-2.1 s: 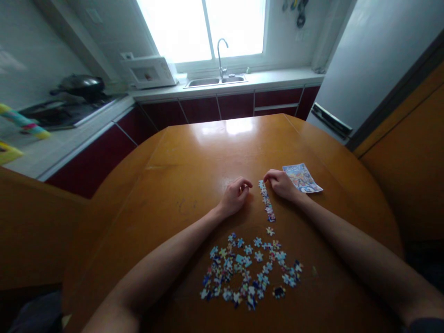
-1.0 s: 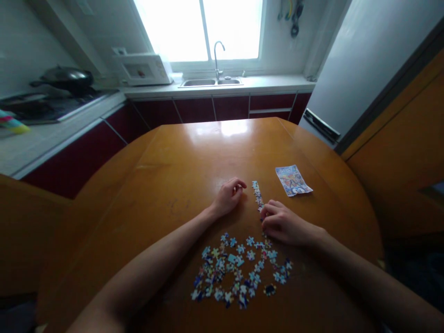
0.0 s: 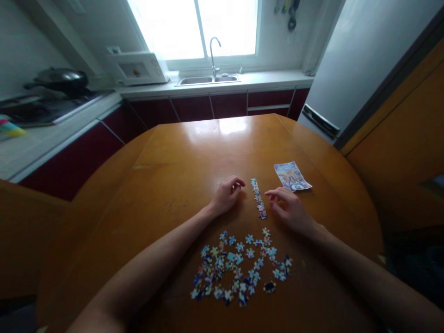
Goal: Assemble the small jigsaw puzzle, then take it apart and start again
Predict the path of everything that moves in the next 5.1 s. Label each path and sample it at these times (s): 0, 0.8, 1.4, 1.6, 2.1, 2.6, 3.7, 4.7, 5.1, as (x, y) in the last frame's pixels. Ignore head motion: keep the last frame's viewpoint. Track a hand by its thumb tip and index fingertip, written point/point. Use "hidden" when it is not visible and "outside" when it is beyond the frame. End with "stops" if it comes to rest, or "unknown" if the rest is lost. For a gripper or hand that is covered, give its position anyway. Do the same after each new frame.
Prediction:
blue and white jigsaw piece: (288, 261) (288, 261) (288, 261) (288, 261) (287, 262) (293, 254) (255, 210) (259, 215) (258, 216)
left hand: (239, 187)/(244, 187) (239, 187)/(244, 188) (240, 188)/(245, 189) (240, 188)/(245, 189) (240, 188)/(245, 189) (241, 188)/(245, 189) (254, 214)/(255, 210) (258, 219)/(259, 223) (256, 219)/(258, 223)
right hand: (272, 202)/(266, 197) (273, 202)/(267, 200) (273, 202)/(268, 202) (272, 202)/(267, 203) (294, 258)/(289, 268) (300, 254)/(296, 258) (259, 212)/(257, 212) (271, 216)/(264, 220) (269, 216)/(262, 220)

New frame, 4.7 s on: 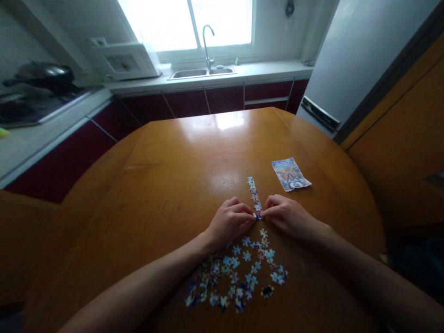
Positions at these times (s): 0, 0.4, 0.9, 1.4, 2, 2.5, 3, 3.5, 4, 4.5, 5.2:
left hand: (255, 220)/(256, 224) (253, 221)/(255, 225) (250, 221)/(257, 221) (251, 223)/(257, 225) (246, 210)/(252, 216) (253, 216)/(255, 221) (243, 206)/(250, 215) (249, 215)/(254, 221) (244, 205)/(250, 213) (241, 202)/(247, 211) (240, 202)/(247, 211)
right hand: (269, 216)/(261, 221) (267, 216)/(259, 221) (267, 216)/(257, 220) (265, 217)/(255, 221) (268, 212)/(259, 217) (263, 218)/(257, 223) (267, 211)/(259, 217) (263, 217)/(256, 222) (271, 205)/(265, 211) stops

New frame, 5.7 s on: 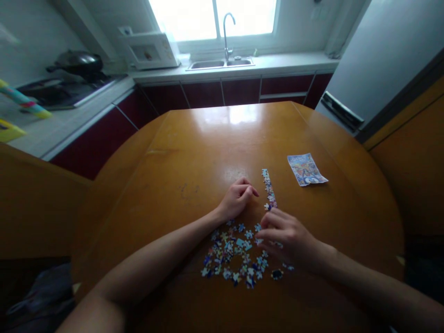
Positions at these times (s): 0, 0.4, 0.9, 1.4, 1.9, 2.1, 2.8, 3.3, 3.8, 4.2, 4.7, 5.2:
purple patterned jigsaw piece: hidden (252, 258) (261, 233) (268, 200) (271, 200) (270, 198) (265, 200) stops
left hand: (252, 186)/(258, 197) (253, 187)/(259, 197) (253, 187)/(259, 196) (265, 206)/(266, 200) (265, 207)/(272, 199) (265, 206)/(268, 203) (263, 204)/(263, 200) (264, 205)/(264, 201) (260, 201)/(264, 204) (260, 201)/(266, 204) (262, 203)/(266, 205) (257, 202)/(266, 203)
right hand: (261, 241)/(260, 242) (252, 264)/(259, 267) (261, 234)/(264, 237) (269, 206)/(268, 204) (270, 208)/(270, 200) (270, 206)/(270, 198) (283, 200)/(275, 200) (280, 203)/(271, 203) (277, 208)/(266, 206) (278, 204)/(268, 203) stops

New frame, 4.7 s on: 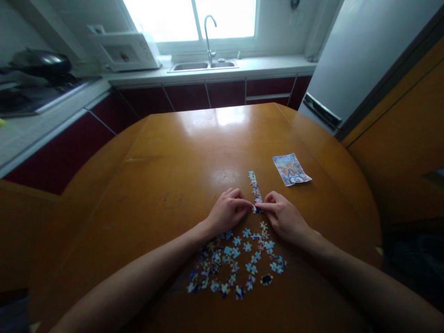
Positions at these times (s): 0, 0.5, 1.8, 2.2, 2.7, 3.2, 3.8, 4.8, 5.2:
dark blue and white jigsaw piece: (239, 292) (239, 292) (239, 292) (239, 292) (239, 292) (239, 292) (239, 292) (245, 242) (249, 230)
left hand: (249, 207)/(253, 209) (244, 207)/(253, 207) (243, 206)/(253, 209) (243, 206)/(253, 209) (239, 198)/(245, 198) (235, 195)/(241, 195) stops
right hand: (266, 209)/(253, 210) (266, 207)/(256, 209) (266, 209)/(255, 210) (266, 207)/(255, 209) (268, 202)/(258, 204) (269, 203)/(259, 204) (241, 299)/(249, 292) (247, 249)/(251, 246) (251, 231)/(254, 232)

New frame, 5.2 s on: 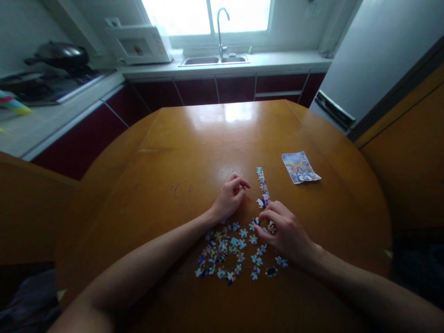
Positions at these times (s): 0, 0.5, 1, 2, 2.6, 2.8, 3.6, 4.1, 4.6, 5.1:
blue-purple jigsaw piece: hidden hidden hidden hidden hidden (213, 238) (212, 231) (219, 224) (258, 188) (259, 184)
left hand: (243, 189)/(250, 190) (245, 190)/(251, 191) (243, 190)/(251, 192) (238, 184)/(244, 183) (238, 183)/(242, 182) (237, 183)/(242, 182) (237, 183)/(241, 182) (235, 183)/(240, 181) (257, 192)/(257, 188) (258, 187)/(263, 180)
right hand: (258, 224)/(261, 225) (261, 220)/(265, 222) (260, 221)/(264, 223) (269, 208)/(262, 205) (225, 243)/(225, 246) (214, 242)/(218, 242) (212, 239)/(213, 238) (223, 225)/(216, 224) (259, 186)/(261, 184) (261, 185)/(263, 184)

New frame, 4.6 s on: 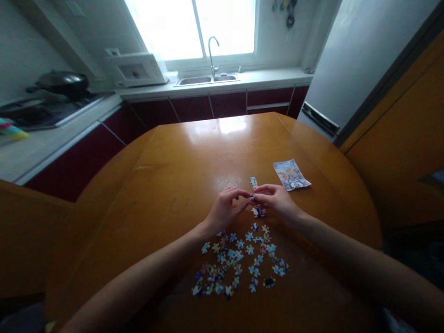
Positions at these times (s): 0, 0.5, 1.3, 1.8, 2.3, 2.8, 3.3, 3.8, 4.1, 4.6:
left hand: (251, 202)/(251, 198) (252, 196)/(256, 190) (254, 206)/(255, 208) (253, 207)/(257, 209) (253, 205)/(258, 207) (245, 203)/(256, 208) (242, 202)/(251, 209) (242, 202)/(254, 205) (243, 204)/(259, 209) (238, 203)/(252, 204)
right hand: (252, 195)/(255, 193) (254, 194)/(257, 194) (264, 189)/(264, 193) (264, 195)/(261, 198) (266, 199)/(259, 199) (264, 203)/(256, 207) (263, 205)/(255, 209) (270, 191)/(263, 194) stops

